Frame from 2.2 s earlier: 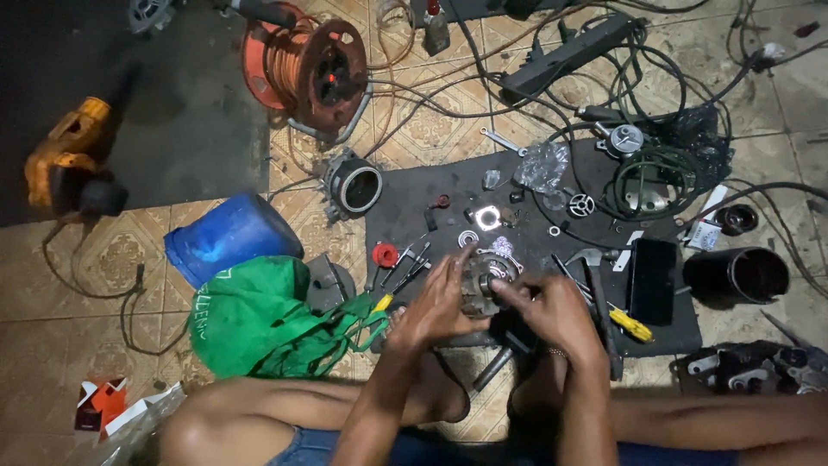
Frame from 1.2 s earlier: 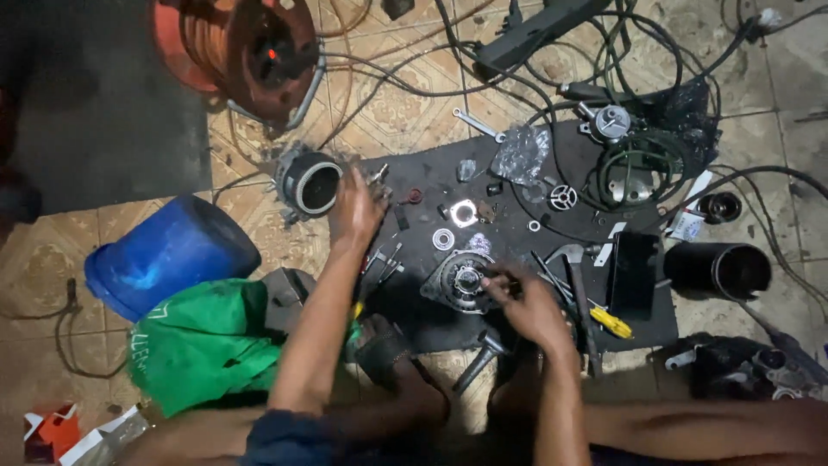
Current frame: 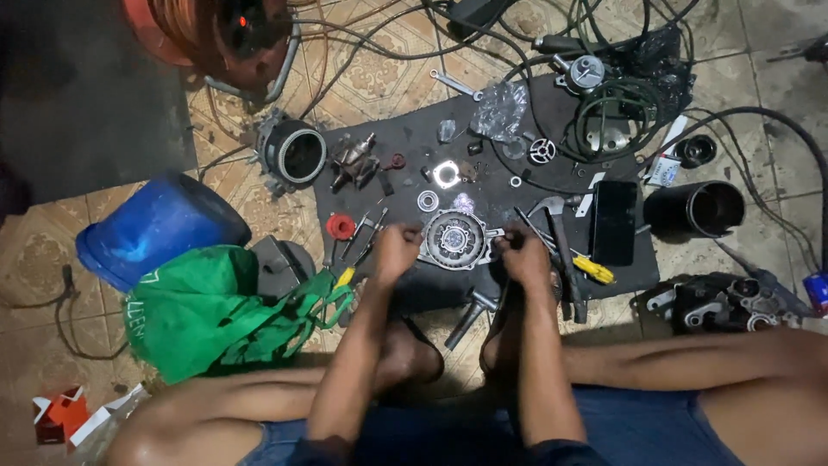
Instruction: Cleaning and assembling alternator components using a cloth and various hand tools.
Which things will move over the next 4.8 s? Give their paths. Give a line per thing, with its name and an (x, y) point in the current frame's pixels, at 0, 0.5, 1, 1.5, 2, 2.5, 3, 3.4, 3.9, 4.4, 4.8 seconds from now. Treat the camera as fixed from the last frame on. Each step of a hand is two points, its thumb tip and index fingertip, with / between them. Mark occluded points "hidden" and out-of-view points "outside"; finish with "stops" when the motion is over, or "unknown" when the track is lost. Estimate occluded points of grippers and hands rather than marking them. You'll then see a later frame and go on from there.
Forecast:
left hand: (421, 235)/(418, 233) (412, 243)/(415, 236) (415, 246)/(415, 240) (416, 247)/(412, 238) (417, 250)/(412, 235) stops

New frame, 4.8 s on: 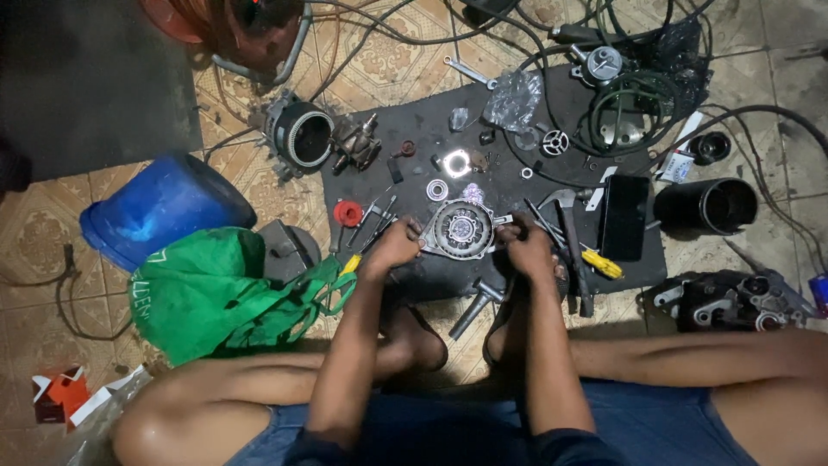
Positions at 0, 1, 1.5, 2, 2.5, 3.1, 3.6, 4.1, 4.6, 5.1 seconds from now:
small brown metal disc: (517, 230) (516, 229) (517, 229) (518, 230) (508, 194) (502, 158) (570, 183) (602, 206) (609, 213) (611, 211)
right hand: (500, 234)/(509, 219) (499, 233)/(508, 218) (500, 231)/(510, 218) (501, 232)/(509, 218) (496, 201)/(506, 189) (477, 153)/(500, 134) (538, 188)/(587, 151) (567, 209)/(616, 169) (569, 204)/(622, 180) (571, 208)/(630, 176)

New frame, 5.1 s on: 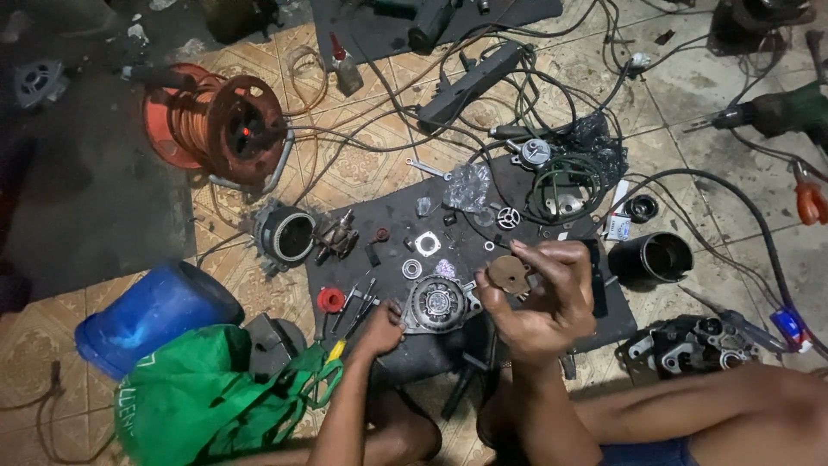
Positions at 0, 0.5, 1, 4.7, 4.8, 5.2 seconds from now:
green cloth bag: (201, 393) (201, 393) (201, 393) (201, 393) (201, 393) (205, 415)
small brown metal disc: (507, 273) (481, 239) (459, 258) hidden hidden hidden
silver alternator housing: (437, 303) (433, 305) (425, 305) (412, 303) (407, 312) (407, 312)
left hand: (403, 324)/(398, 315) (399, 328)/(396, 319) (393, 326)/(395, 315) (397, 326)/(390, 317) (375, 327)/(372, 324) (175, 352)/(169, 346)
right hand: (478, 274)/(515, 246) (475, 253)/(486, 237) (447, 270)/(458, 255) unknown

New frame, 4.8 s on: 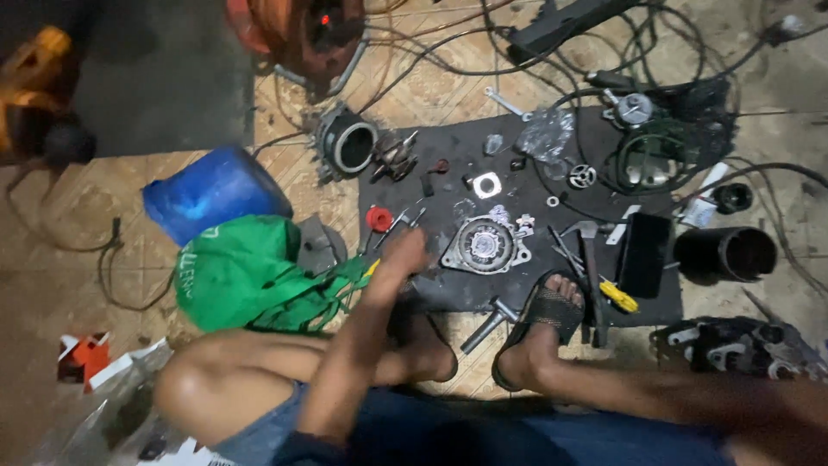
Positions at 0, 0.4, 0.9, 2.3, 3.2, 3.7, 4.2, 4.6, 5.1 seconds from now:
green cloth bag: (251, 277) (264, 295) (268, 291) (264, 297) (291, 291) (379, 271) (345, 293) (329, 291) (366, 307)
left hand: (421, 254)/(418, 250) (234, 231)/(230, 224) (358, 273)/(354, 264) (345, 269)/(358, 263) (356, 255)/(367, 246) (286, 217)/(350, 202) (367, 255)/(365, 228) (319, 183)/(338, 184) (329, 203)/(351, 201)
right hand: (744, 317)/(701, 238) (492, 306)/(471, 252) (366, 287)/(363, 239) (387, 268)/(389, 261) (384, 261)/(379, 245) (425, 222)/(428, 218) (375, 213)/(387, 227) (373, 231)/(378, 244) (396, 270)/(407, 279)

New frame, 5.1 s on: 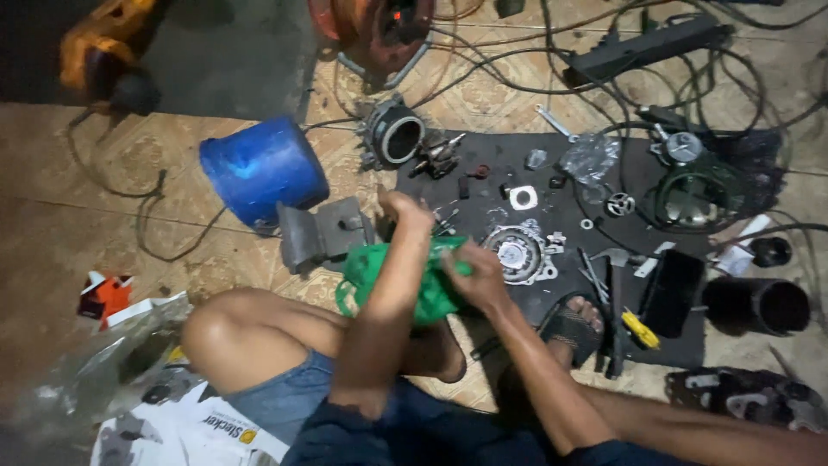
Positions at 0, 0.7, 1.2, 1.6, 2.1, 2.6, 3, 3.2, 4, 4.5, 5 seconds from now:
green cloth bag: (414, 278) (425, 285) (466, 275) (492, 269) (474, 287) (459, 276) (463, 272) (515, 283) (496, 290) (498, 296) (497, 313)
left hand: (378, 191)/(396, 194) (383, 145)/(401, 138) (497, 229)/(500, 218) (502, 231)/(497, 218) (518, 245)/(501, 238) (511, 244)/(500, 217) (558, 266)/(558, 232) (535, 284)/(529, 249) (507, 289)/(508, 238) (534, 252)/(536, 222) (560, 329)/(540, 257)
right hand: (443, 252)/(452, 262) (448, 240)/(462, 251) (579, 224)/(562, 220) (538, 224)/(545, 227) (537, 261)/(526, 248) (527, 246)/(540, 243) (563, 238)/(583, 227) (585, 238)/(618, 228) (517, 260)/(519, 246) (521, 250)/(526, 237) (535, 244)/(532, 236)

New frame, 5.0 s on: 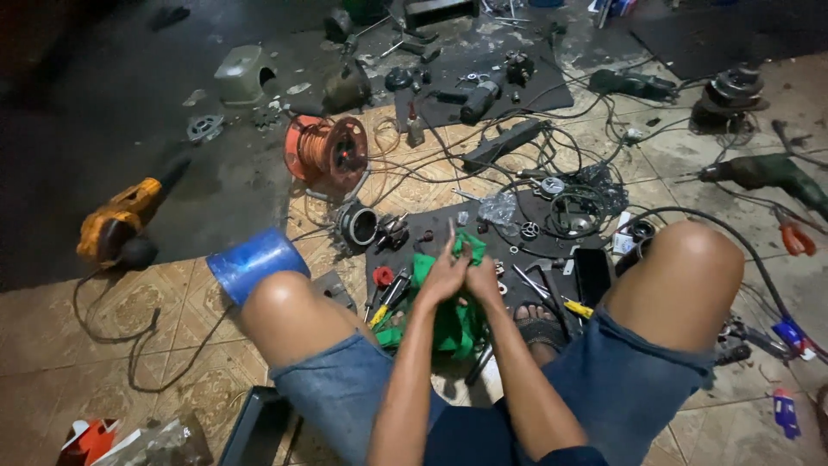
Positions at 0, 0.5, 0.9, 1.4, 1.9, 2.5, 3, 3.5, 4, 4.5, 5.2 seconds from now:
green cloth bag: (450, 304) (456, 307) (447, 307) (447, 306) (446, 312) (453, 319) (458, 311) (441, 306) (436, 301) (442, 305) (433, 308)
left hand: (470, 240)/(456, 233) (474, 237)/(459, 232) (448, 237)/(456, 261) (454, 260)/(443, 248) (455, 271)/(439, 244) (471, 277)/(477, 270) (477, 260)/(467, 253) (451, 240)/(448, 246) (422, 248)/(422, 256) (439, 248)/(437, 257) (422, 249)/(418, 259)
right hand: (464, 263)/(462, 261) (473, 266)/(471, 261) (442, 279)/(447, 259) (465, 271)/(459, 275) (453, 245)/(457, 261) (474, 266)/(479, 281) (483, 252)/(482, 249) (453, 271)/(451, 257) (446, 268)/(445, 260) (446, 269)/(449, 259) (433, 269)/(436, 252)

